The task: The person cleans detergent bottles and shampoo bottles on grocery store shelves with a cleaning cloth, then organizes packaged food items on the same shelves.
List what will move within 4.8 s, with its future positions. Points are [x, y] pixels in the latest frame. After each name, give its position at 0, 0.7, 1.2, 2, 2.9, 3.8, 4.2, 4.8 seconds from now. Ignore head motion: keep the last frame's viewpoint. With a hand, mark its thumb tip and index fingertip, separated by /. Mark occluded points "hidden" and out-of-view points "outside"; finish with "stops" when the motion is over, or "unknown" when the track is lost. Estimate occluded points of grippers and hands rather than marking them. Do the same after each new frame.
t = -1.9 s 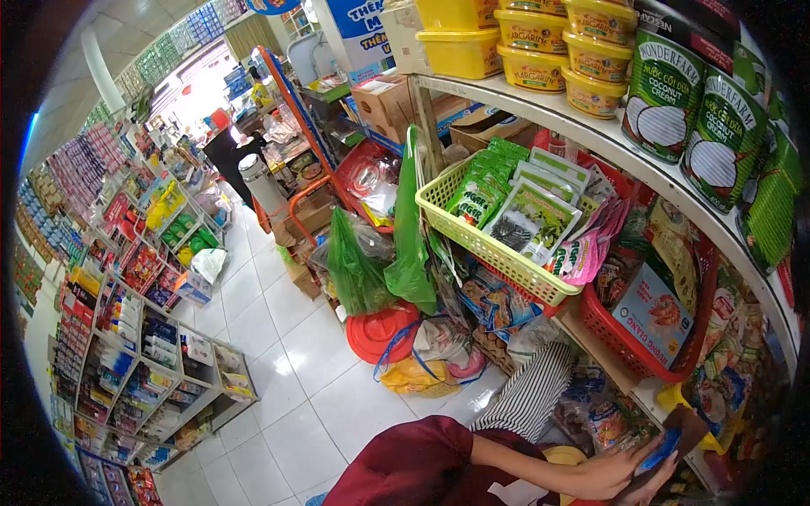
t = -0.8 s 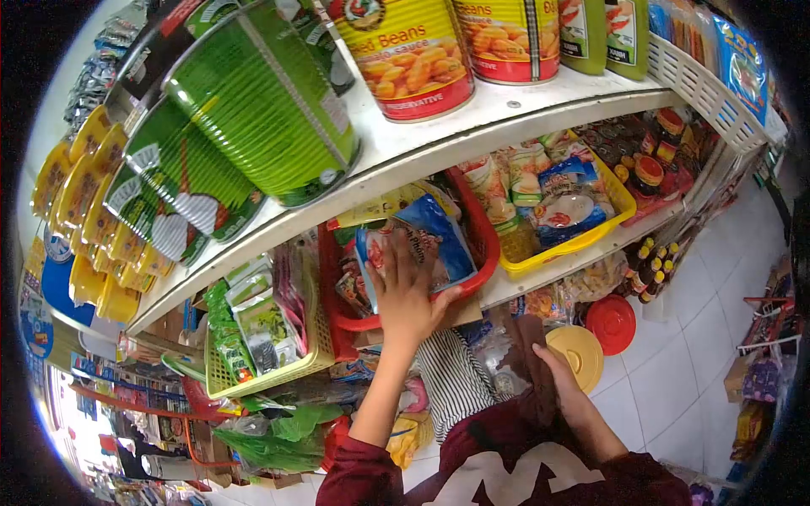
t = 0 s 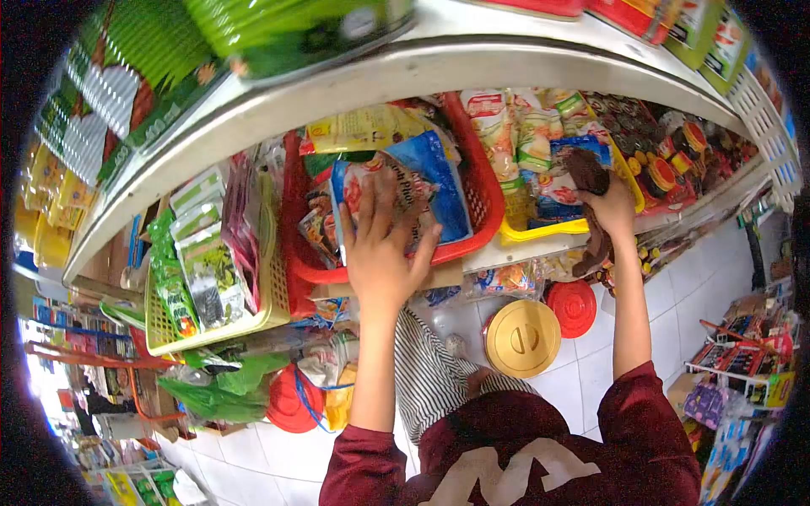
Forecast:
brown cleaning cloth: [589, 177] [630, 193] [595, 322] [529, 346] [516, 353] [542, 330] [532, 340] [595, 365]
blue shrimp cracker packet: [570, 180] [610, 184] [519, 353] [498, 352] [471, 355] [485, 335] [493, 329] [547, 322]
left hand: [432, 230]/[419, 199] [423, 232]/[409, 202] [468, 321]/[526, 298] [487, 354]/[500, 297] [466, 382]/[465, 323] [468, 345]/[498, 288] [473, 321]/[502, 285] [551, 357]/[550, 321]
right hand: [579, 193]/[598, 174] [634, 214]/[652, 178] [587, 336]/[588, 293] [521, 334]/[544, 269] [509, 341]/[518, 288] [527, 363]/[546, 316] [513, 408]/[540, 332] [586, 347]/[595, 307]

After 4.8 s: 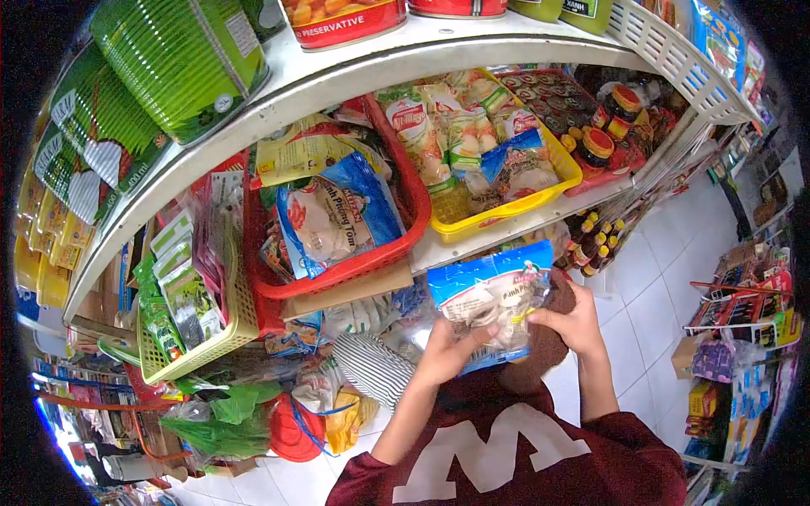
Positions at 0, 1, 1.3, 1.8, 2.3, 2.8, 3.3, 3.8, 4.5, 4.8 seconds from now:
brown cleaning cloth: [544, 335] [571, 291] [530, 296] [523, 291] [509, 308] [545, 186] [536, 216] [519, 265] [476, 297] [448, 330]
blue shrimp cracker packet: [491, 304] [550, 319] [498, 297] [457, 289] [319, 212] [337, 215] stops
blue shrimp cracker packet: [519, 166] [519, 166] [519, 166] [519, 166] [519, 166] [512, 165] [531, 157] [443, 302] [449, 289] [488, 318]
left hand: [495, 334]/[489, 300] [539, 358]/[544, 316] [516, 333]/[513, 322] [453, 324]/[452, 311] [346, 240]/[353, 199] [404, 330]/[377, 295] [417, 337]/[410, 303] [426, 303]/[450, 270] [437, 317]/[437, 265] [452, 307]/[484, 285]
right hand: [529, 319]/[534, 280] [568, 297]/[571, 257] [518, 355]/[539, 294] [496, 337]/[508, 307] [520, 302]/[519, 280] [529, 180]/[549, 160] [580, 163]/[581, 148] [517, 241]/[504, 221] [483, 300]/[449, 269] [459, 309]/[462, 256]

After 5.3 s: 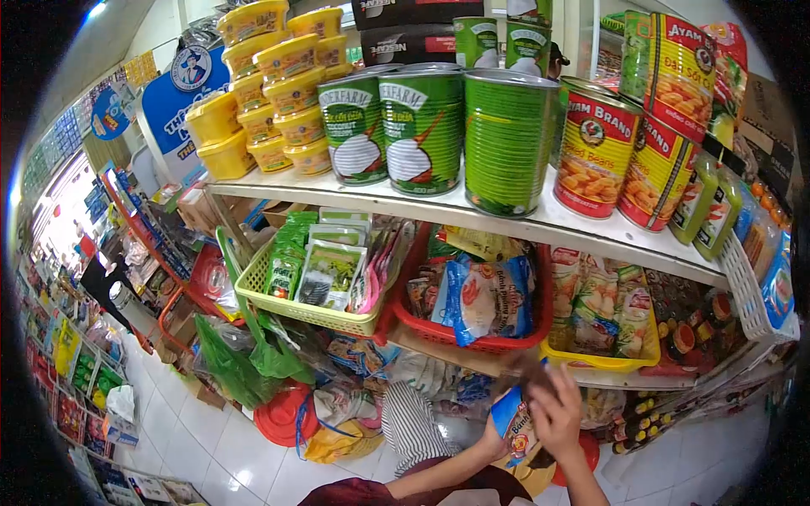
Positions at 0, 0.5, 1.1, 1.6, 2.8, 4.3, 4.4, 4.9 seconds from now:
brown cleaning cloth: [532, 379] [497, 407] [554, 403] [573, 386] [549, 460] [573, 390] [520, 400] [525, 392]
blue shrimp cracker packet: [515, 421] [491, 406] [508, 419] [535, 431] [563, 400] [519, 408] [526, 394] [525, 403]
left hand: [507, 398]/[528, 392] [478, 405]/[501, 395] [521, 402]/[527, 384] [542, 411]/[549, 397] [536, 388]/[539, 370] [523, 442]/[528, 430] [513, 443]/[520, 428] [513, 466]/[529, 438]
right hand: [534, 408]/[534, 393] [506, 435]/[507, 430] [539, 437]/[560, 410] [579, 419]/[587, 405] [553, 430]/[561, 409] [551, 419]/[555, 407] [520, 432]/[528, 421] [513, 434]/[524, 408]

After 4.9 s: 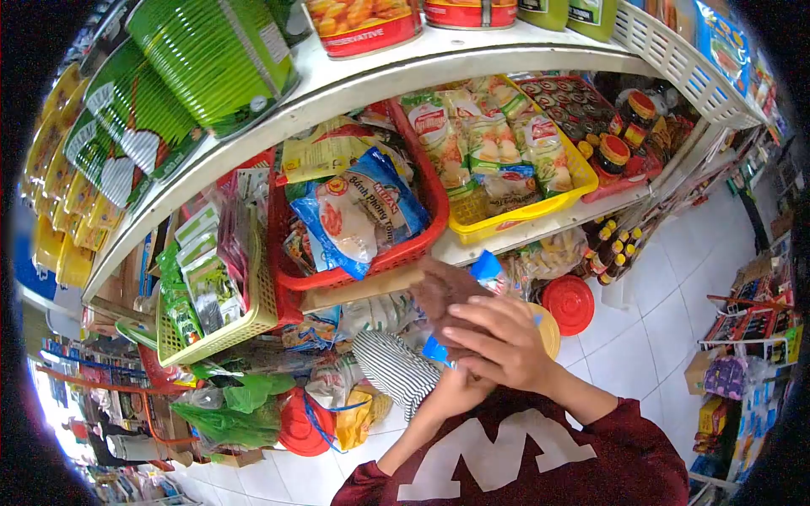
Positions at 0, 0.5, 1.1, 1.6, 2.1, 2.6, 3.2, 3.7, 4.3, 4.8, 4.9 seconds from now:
brown cleaning cloth: [449, 299] [533, 325] [536, 201] [507, 180] [508, 182] [536, 185] hidden hidden hidden outside outside
blue shrimp cracker packet: [466, 304] [267, 287] [301, 226] [294, 230] [291, 232] [289, 235] [290, 229] [288, 231] stops
blue shrimp cracker packet: [510, 186] [510, 186] [504, 183] hidden hidden hidden [584, 201] [585, 259] [384, 394] [379, 505] [381, 503]
left hand: [498, 374]/[496, 337] [319, 281]/[271, 273] [343, 248]/[293, 228] [334, 252]/[285, 234] [332, 251]/[282, 232] [330, 253]/[280, 235] [329, 255]/[285, 234] [321, 273]/[287, 251] [359, 401]/[376, 379] outside/[321, 502] outside/[319, 502]
right hand: [466, 353]/[458, 319] [552, 292]/[550, 285] [514, 193]/[516, 189] [501, 188]/[500, 174] [492, 187]/[502, 180] [524, 181]/[531, 178] [556, 209]/[561, 209] [559, 254]/[560, 254] [378, 448]/[381, 441] outside outside

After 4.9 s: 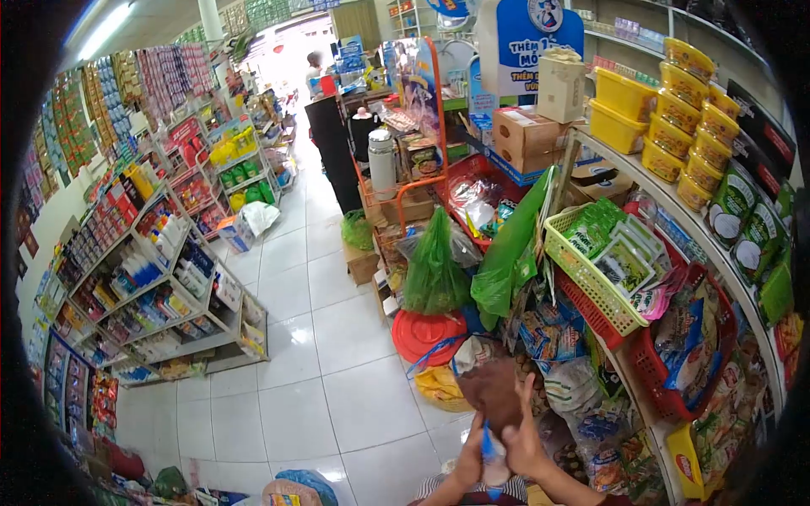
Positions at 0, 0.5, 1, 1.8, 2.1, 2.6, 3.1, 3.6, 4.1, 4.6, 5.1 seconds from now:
brown cleaning cloth: [491, 390] [442, 449] [476, 453] [467, 421] [496, 428] [518, 448] [483, 442] [487, 452] [508, 434] [571, 445] [605, 462]
blue shrimp cracker packet: [492, 455] [479, 436] [472, 440] [442, 456] [449, 463] [473, 448] [448, 454] [465, 446] [492, 463] [531, 426] [583, 409]
left hand: [479, 425]/[487, 405] [460, 425]/[472, 417] [457, 438]/[481, 433] [426, 436]/[452, 424] [419, 440]/[449, 434] [441, 429]/[451, 432] [456, 432]/[474, 423] [456, 431]/[471, 427] [480, 449]/[494, 447] [533, 419]/[532, 411] [612, 424]/[605, 414]
right hand: [502, 427]/[510, 386] [459, 480]/[460, 450] [476, 479]/[483, 453] [477, 433]/[480, 408] [501, 424]/[496, 416] [499, 454]/[509, 440] [486, 446]/[493, 422] [483, 470]/[489, 451] [511, 449]/[508, 440] [546, 456]/[557, 431] [612, 446]/[610, 437]

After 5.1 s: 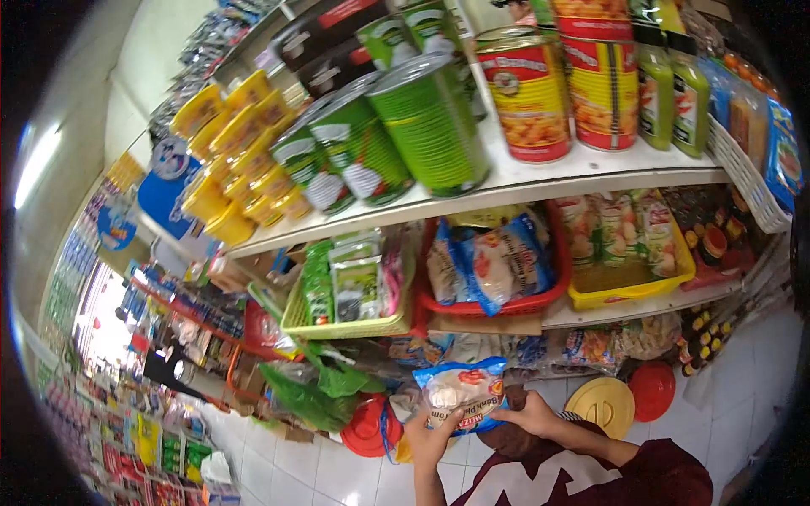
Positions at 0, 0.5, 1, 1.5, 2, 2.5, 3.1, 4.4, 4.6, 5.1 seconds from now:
brown cleaning cloth: [509, 424] [556, 383] [558, 389] [548, 407] [538, 410] [517, 424] [488, 476] outside outside [392, 499]
blue shrimp cracker packet: [461, 395] [501, 235] [544, 252] [544, 252] [544, 252] [544, 252] [544, 252] hidden hidden hidden
mayonnaise pouch: [616, 228] [616, 228] [616, 228] [616, 228] [616, 228] [619, 227] [570, 300] [362, 505] outside outside
left hand: [459, 412]/[449, 407] [505, 239]/[467, 211] [570, 392]/[565, 372] [551, 395]/[548, 384] [535, 397]/[536, 394] [532, 426]/[512, 406] [471, 460]/[476, 448] outside outside outside
right hand: [491, 415]/[490, 402] [569, 358]/[561, 366] [569, 371]/[551, 382] [551, 386]/[541, 399] [555, 377]/[555, 385] [605, 259]/[620, 254] [572, 344]/[570, 324] outside outside/[331, 481] [390, 500]/[373, 487]

